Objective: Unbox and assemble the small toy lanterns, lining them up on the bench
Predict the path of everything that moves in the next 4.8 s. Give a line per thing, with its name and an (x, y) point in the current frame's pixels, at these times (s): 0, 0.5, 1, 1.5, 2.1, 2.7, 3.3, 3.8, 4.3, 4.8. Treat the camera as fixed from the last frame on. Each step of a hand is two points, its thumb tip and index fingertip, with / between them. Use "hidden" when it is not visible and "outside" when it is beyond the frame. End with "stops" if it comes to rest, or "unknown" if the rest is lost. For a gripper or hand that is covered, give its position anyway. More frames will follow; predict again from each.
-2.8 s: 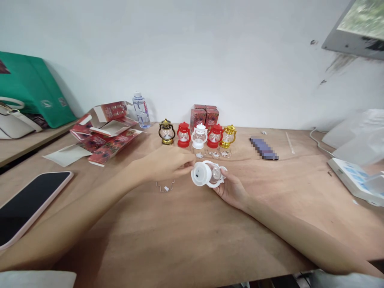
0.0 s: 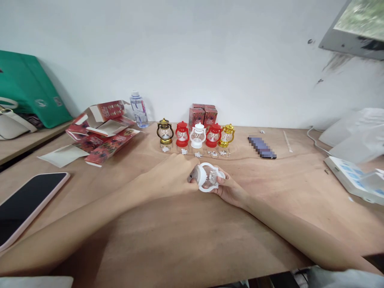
left hand: (195, 180)/(195, 177) (188, 174)/(194, 174) (191, 166)/(191, 168) (164, 178)/(167, 184) (154, 179)/(151, 178) (156, 166)/(155, 171) (192, 169)/(194, 174) (193, 170)/(195, 174) (194, 170)/(193, 174) (194, 170)/(192, 173)

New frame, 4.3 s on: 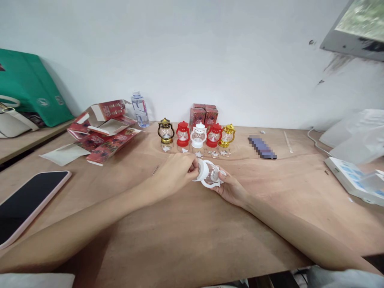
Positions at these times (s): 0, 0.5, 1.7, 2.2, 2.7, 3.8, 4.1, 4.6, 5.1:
left hand: (195, 169)/(193, 173) (195, 170)/(193, 173) (194, 165)/(192, 167) (194, 165)/(192, 168) (195, 171)/(194, 172) (196, 176)/(198, 172) (197, 175)/(200, 174) (200, 175)/(204, 173) (202, 170)/(204, 169)

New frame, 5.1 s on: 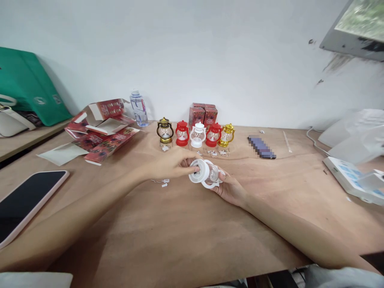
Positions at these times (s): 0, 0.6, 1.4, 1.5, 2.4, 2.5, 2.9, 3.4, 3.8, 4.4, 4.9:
left hand: (201, 170)/(203, 169) (200, 164)/(203, 166) (201, 161)/(198, 159) (201, 160)/(197, 162) (200, 162)/(196, 165) (199, 162)/(196, 165) (199, 162)/(197, 165) (202, 161)/(197, 164) (200, 161)/(197, 165) (199, 153)/(194, 157) (193, 164)/(198, 164)
right hand: (218, 173)/(208, 167) (218, 170)/(210, 164) (218, 168)/(212, 163) (218, 168)/(212, 163) (217, 169)/(212, 164) (218, 169)/(212, 164) (218, 169)/(211, 164) (218, 168)/(212, 164) (218, 168)/(213, 165) (219, 167)/(213, 163) (219, 171)/(222, 167)

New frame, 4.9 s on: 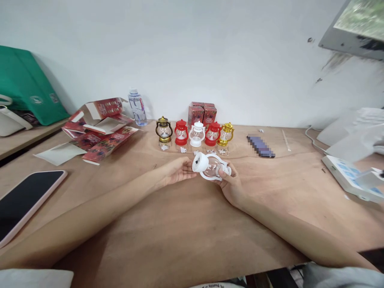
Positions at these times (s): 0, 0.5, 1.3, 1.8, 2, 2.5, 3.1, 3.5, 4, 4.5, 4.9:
white toy lantern: (211, 167) (205, 172) (204, 185) (208, 210) (214, 196) (212, 172) stops
left hand: (192, 164)/(197, 163) (193, 165)/(202, 165) (198, 174)/(201, 178) unknown
right hand: (218, 170)/(221, 166) (210, 183)/(211, 178) (211, 197)/(222, 182) (208, 227)/(206, 199) (217, 206)/(210, 183) (219, 165)/(212, 167) stops

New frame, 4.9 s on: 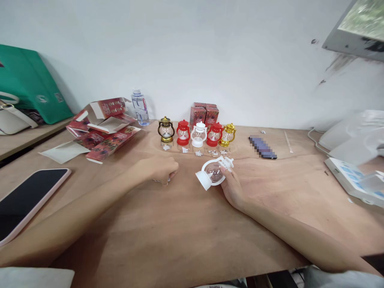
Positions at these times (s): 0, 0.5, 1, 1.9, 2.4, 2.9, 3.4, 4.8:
left hand: (162, 183)/(168, 180) (161, 181)/(165, 186) (158, 172)/(164, 176) (162, 176)/(168, 178) (167, 177)/(170, 177) (168, 177)/(167, 178) (170, 175)/(169, 176) (158, 180)/(157, 184)

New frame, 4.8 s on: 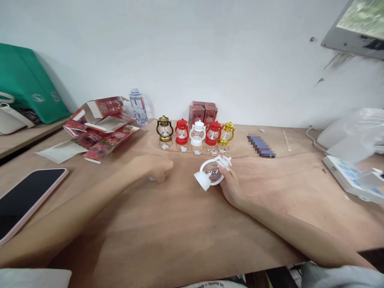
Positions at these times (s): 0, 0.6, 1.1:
thin wire lantern handle: (153, 179) (166, 173) (166, 171)
left hand: (157, 179)/(155, 183) (159, 178)/(160, 181) (157, 176)/(165, 165)

